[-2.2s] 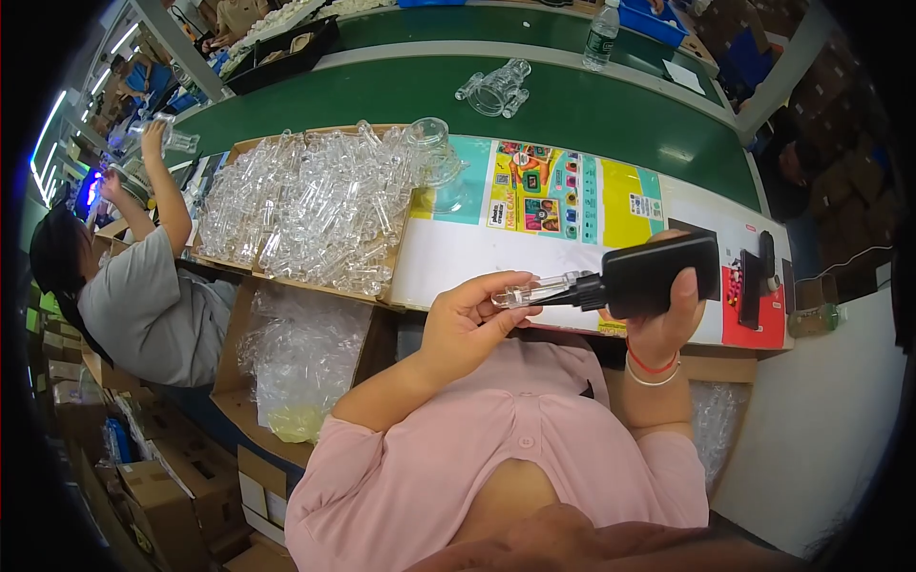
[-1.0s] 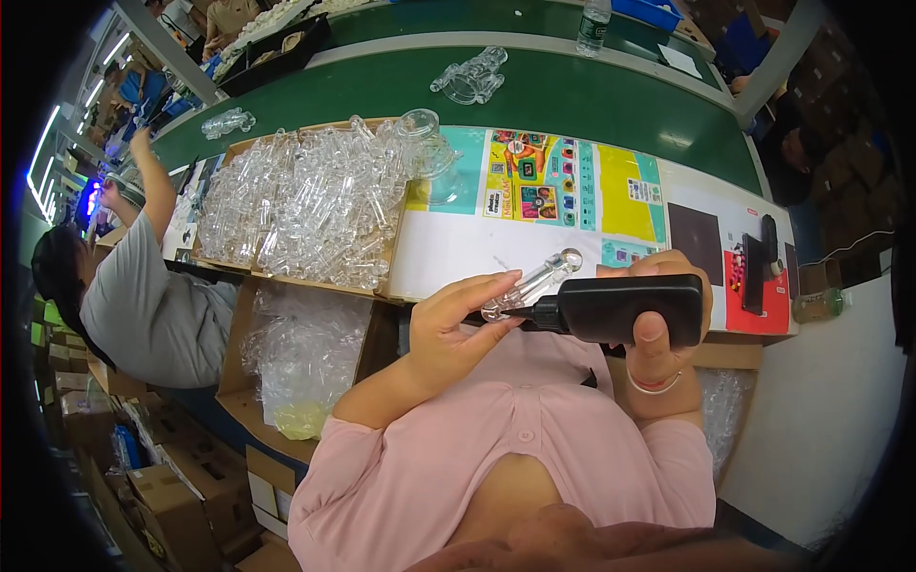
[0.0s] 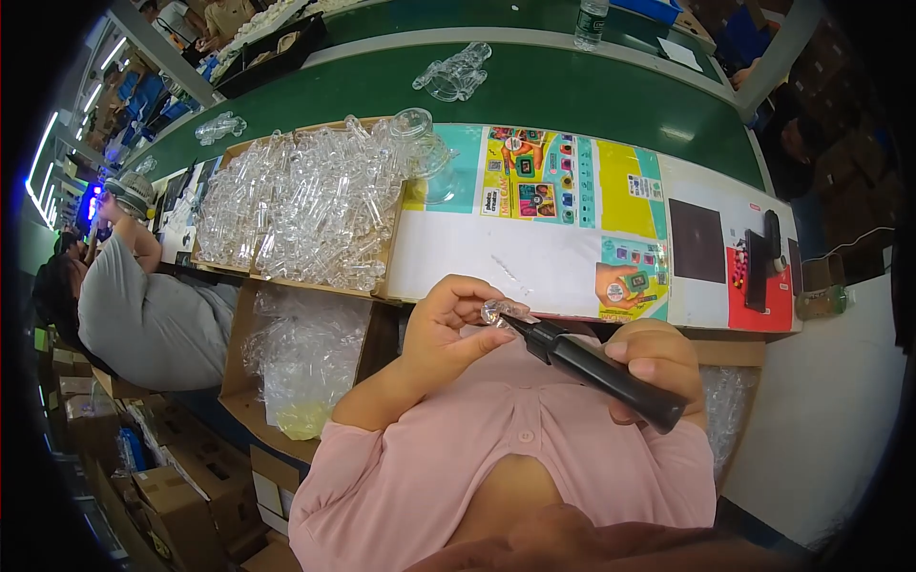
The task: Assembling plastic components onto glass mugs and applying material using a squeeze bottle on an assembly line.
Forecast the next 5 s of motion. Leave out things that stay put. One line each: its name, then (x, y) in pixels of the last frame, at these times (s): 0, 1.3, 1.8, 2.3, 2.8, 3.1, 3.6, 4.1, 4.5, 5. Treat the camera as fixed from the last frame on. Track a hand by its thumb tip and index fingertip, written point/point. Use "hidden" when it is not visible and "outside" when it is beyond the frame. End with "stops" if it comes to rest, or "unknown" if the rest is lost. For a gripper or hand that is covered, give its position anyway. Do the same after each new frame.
black squeeze bottle: (607, 378) (626, 276) (618, 215) (620, 209) (616, 215) (616, 214) (616, 218) (627, 230) (637, 247) (636, 255)
clear plastic tube piece: (502, 312) (511, 280) (536, 180) (520, 202) stops
clear plastic tube piece: hidden hidden hidden hidden hidden hidden hidden (339, 193) (416, 218) (510, 266)
left hand: (506, 335)/(493, 295) (498, 303)/(479, 274) (530, 187)/(523, 180) (495, 229)/(493, 206) (358, 214)/(338, 198) (354, 215)/(336, 212) (355, 206)/(340, 206) (349, 190)/(333, 185) (379, 234)/(389, 211) (490, 303)/(473, 269)
right hand: (595, 407)/(633, 369) (658, 276)/(642, 241) (636, 208)/(622, 199) (631, 200)/(616, 194) (630, 202)/(621, 200) (631, 205)/(616, 200) (632, 208)/(616, 200) (643, 215)/(630, 214) (657, 232)/(638, 226) (675, 242)/(648, 209)

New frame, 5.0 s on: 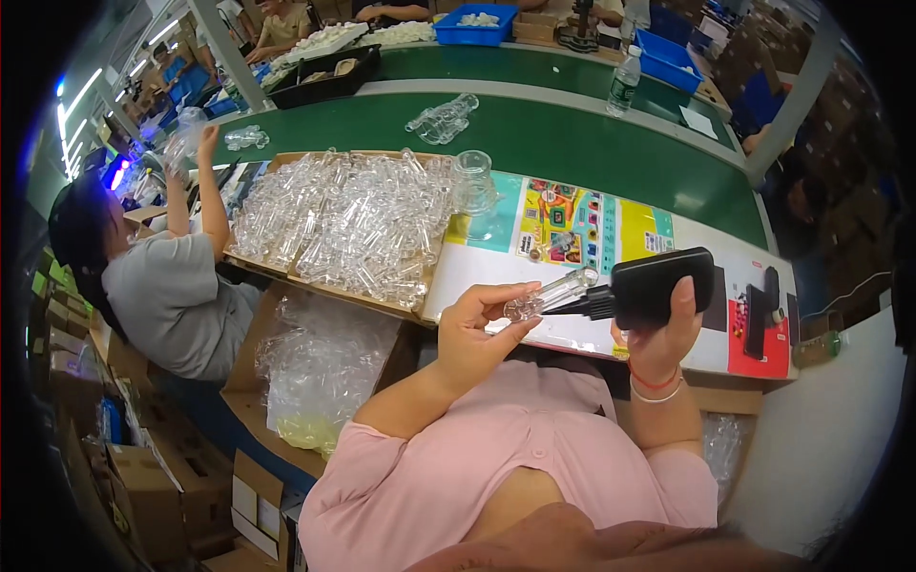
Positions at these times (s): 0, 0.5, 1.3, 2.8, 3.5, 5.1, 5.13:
black squeeze bottle: (655, 287) (636, 331) (636, 337) (596, 398) (665, 282) (710, 287) (710, 287)
clear plastic tube piece: (552, 293) (552, 293) (547, 305) (540, 310) (549, 302) (578, 309) (575, 308)
left hand: (531, 323)/(522, 292) (534, 329)/(519, 301) (527, 333)/(529, 308) (529, 330)/(514, 304) (535, 316)/(525, 285) (574, 296)/(571, 295) (570, 295)/(568, 291)
right hand: (687, 275)/(666, 252) (660, 343)/(658, 301) (640, 346)/(657, 308) (603, 401)/(614, 391) (689, 286)/(677, 265) (600, 311)/(607, 266) (594, 311)/(599, 268)

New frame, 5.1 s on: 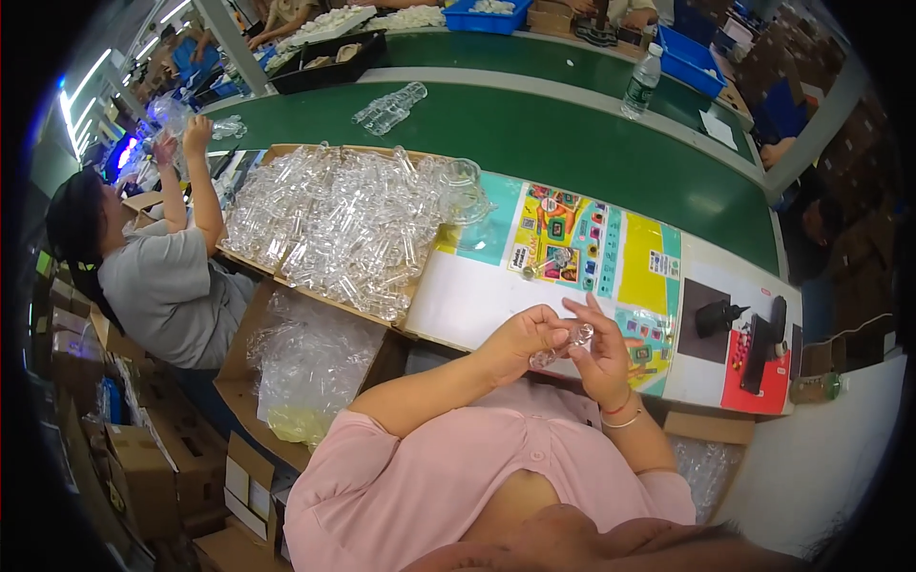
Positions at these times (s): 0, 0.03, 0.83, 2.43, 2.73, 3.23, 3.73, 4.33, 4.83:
clear plastic tube piece: (547, 266) (547, 266) (547, 266) (547, 266) (547, 266) (547, 266) (547, 266) (547, 266) (542, 286)
clear plastic tube piece: (563, 343) (559, 341) (597, 340) (576, 320) (543, 333) (497, 350) (460, 363) (386, 323) (421, 326)
clear glass mug: (464, 197) (464, 197) (483, 328) (522, 364) (516, 449) (487, 310) (486, 326) (401, 299) (454, 300)
left hand: (560, 329)/(558, 325) (556, 328)/(555, 321) (482, 347)/(496, 283) (502, 421)/(514, 336) (508, 480)/(545, 427) (517, 384)/(498, 304) (470, 364)/(481, 295) (369, 324)/(393, 278) (454, 348)/(433, 283)
right hand: (585, 350)/(599, 300) (579, 349)/(590, 301) (614, 326)/(624, 298) (590, 356)/(591, 311) (537, 394)/(539, 357) (536, 343)/(566, 295) (527, 370)/(504, 332) (571, 275)/(570, 223) (565, 301)/(561, 279)

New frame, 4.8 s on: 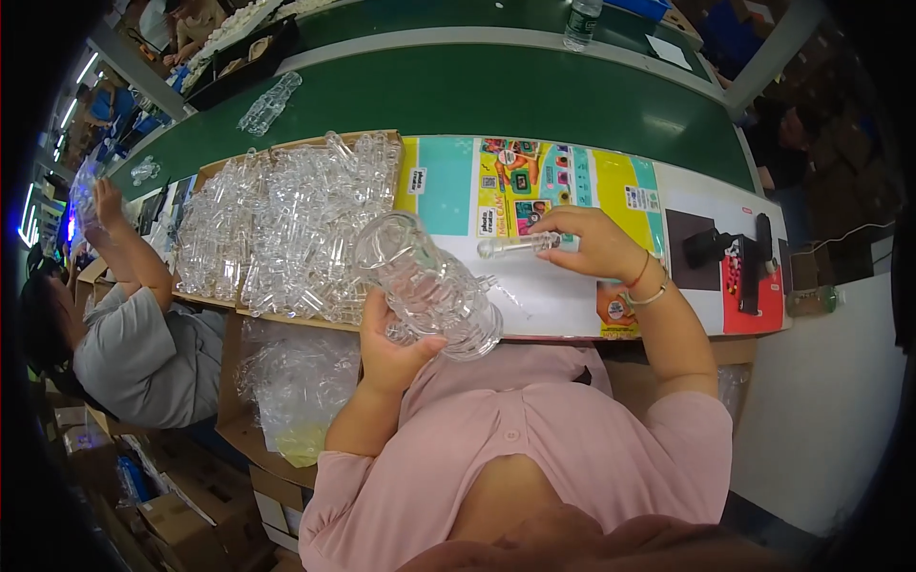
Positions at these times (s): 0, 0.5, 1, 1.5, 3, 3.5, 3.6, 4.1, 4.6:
clear plastic tube piece: (521, 245) (542, 314) (565, 345) hidden hidden hidden hidden hidden hidden
clear plastic tube piece: (401, 323) (436, 349) hidden hidden hidden hidden hidden hidden hidden
clear glass mug: (429, 286) (471, 297) (517, 302) (527, 375) (515, 96) (450, 78) (448, 73) (439, 79) (439, 79)
left hand: (443, 341)/(401, 270) (488, 372)/(451, 282) (501, 375)/(471, 283) (527, 429)/(540, 375) (523, 83)/(485, 70) (480, 91)/(472, 66) (480, 86)/(481, 57) (550, 302)/(590, 278) (566, 347)/(584, 332)
right hand: (549, 256)/(540, 233) (554, 324)/(537, 297) (557, 345)/(547, 303) (543, 346)/(515, 317) (592, 321)/(596, 301) (596, 330)/(598, 314) (616, 357)/(623, 341) (671, 477)/(682, 474) (557, 279)/(559, 258)

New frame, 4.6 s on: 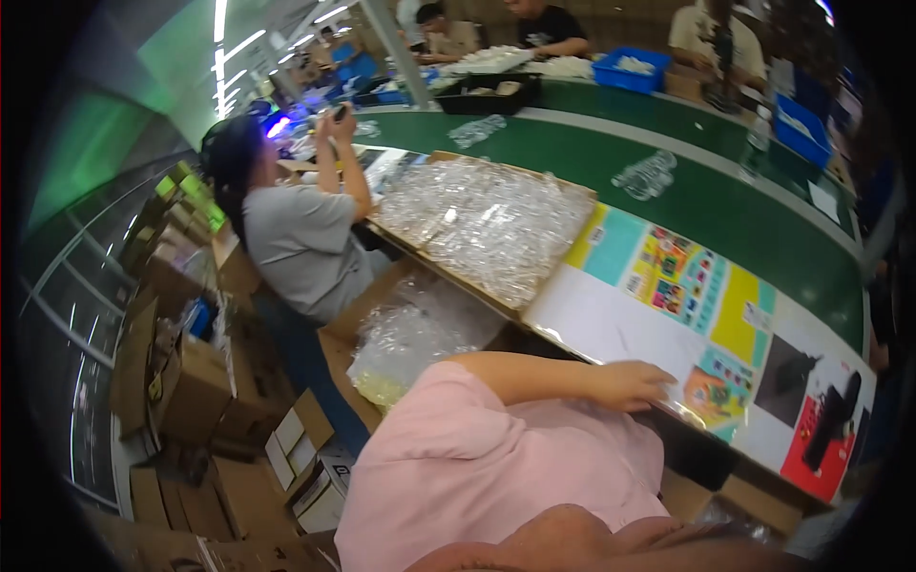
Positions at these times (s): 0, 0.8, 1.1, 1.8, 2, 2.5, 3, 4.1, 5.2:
clear glass mug: hidden hidden hidden hidden hidden (692, 171) (401, 65) (602, 41) (747, 214)
clear glass mug: hidden hidden hidden hidden hidden (724, 330) (603, 230) (613, 230) (626, 257)
clear plastic bag: hidden hidden hidden hidden hidden (718, 251) (580, 142) (620, 134) (634, 188)
left hand: (645, 409)/(666, 401) (676, 491)/(696, 489) (671, 478)/(690, 471) (671, 472)/(697, 456) (675, 477)/(701, 454) (632, 299)/(623, 149) (510, 105)/(506, 64) (644, 200)/(616, 124) (630, 224)/(630, 150)
right hand: (667, 379)/(676, 363) (672, 399)/(684, 372) (673, 425)/(686, 395) (665, 485)/(680, 451) (670, 486)/(686, 450) (700, 432)/(720, 386) (617, 302)/(639, 262) (589, 89)/(621, 3) (753, 214)/(781, 189)

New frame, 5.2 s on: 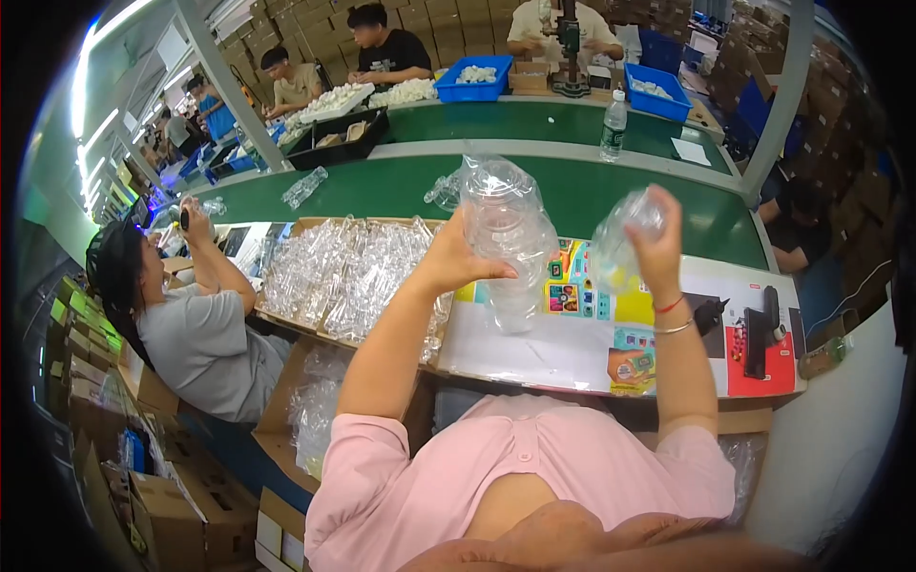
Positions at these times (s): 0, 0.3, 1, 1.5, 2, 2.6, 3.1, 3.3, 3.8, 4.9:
clear glass mug: (627, 240) (618, 284) (642, 280) (626, 286) (646, 293) (646, 309) (637, 278) (646, 279) (643, 260) hidden
clear glass mug: hidden hidden (741, 331) (661, 350) (661, 350) (661, 350) (661, 350) (661, 350) hidden hidden
clear glass mug: (504, 207) (503, 212) (496, 205) (500, 210) (502, 212) (504, 211) (503, 201) (473, 148) (385, 119) (482, 262)
clear plastic bag: (508, 236) (509, 245) (521, 247) (521, 251) (522, 249) (523, 247) (521, 240) (502, 195) (486, 192) (619, 295)
left hand: (513, 273)/(495, 197) (527, 244)/(484, 142) (512, 194)/(493, 152) (519, 225)/(501, 153) (518, 246)/(478, 152) (513, 247)/(480, 154) (514, 214)/(496, 144) (474, 134)/(450, 87) (302, 54)/(315, 41) (500, 226)/(504, 220)
right hand: (629, 222)/(652, 188) (621, 267)/(636, 234) (775, 366)/(768, 319) (615, 279)/(633, 240) (637, 288)/(653, 239) (623, 331)/(645, 263) (628, 280)/(645, 237) (645, 275)/(663, 238) (545, 231)/(568, 152) (637, 260)/(619, 254)

